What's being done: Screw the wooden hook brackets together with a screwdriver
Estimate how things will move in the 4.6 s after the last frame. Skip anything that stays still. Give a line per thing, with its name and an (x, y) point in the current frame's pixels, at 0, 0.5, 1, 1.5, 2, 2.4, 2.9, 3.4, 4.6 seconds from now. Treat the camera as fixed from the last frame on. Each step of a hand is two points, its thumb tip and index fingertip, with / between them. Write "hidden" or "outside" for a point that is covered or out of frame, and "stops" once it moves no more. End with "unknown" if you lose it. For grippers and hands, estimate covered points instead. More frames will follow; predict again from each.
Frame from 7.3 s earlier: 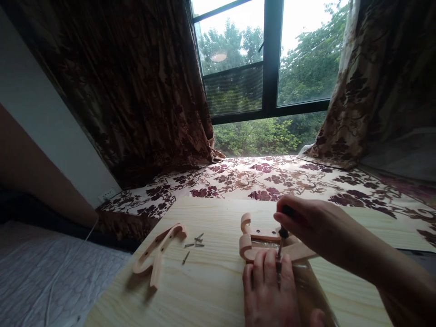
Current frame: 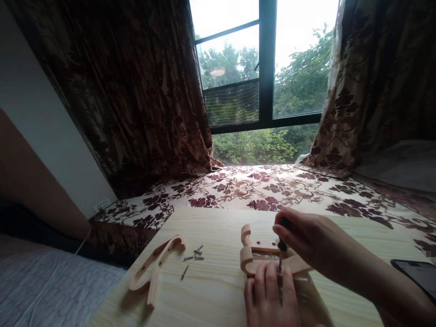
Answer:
left hand: (298, 292)/(286, 268) (283, 285)/(286, 269) (291, 290)/(286, 268) (318, 310)/(287, 267) (270, 285)/(285, 269) (281, 285)/(286, 270) (273, 286)/(286, 270) unknown

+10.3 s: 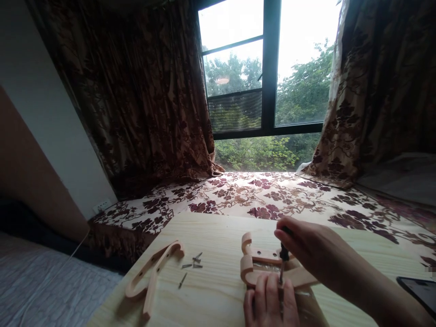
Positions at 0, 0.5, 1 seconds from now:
right hand: (277, 233)/(285, 245) (278, 235)/(286, 246) (281, 240)/(292, 253)

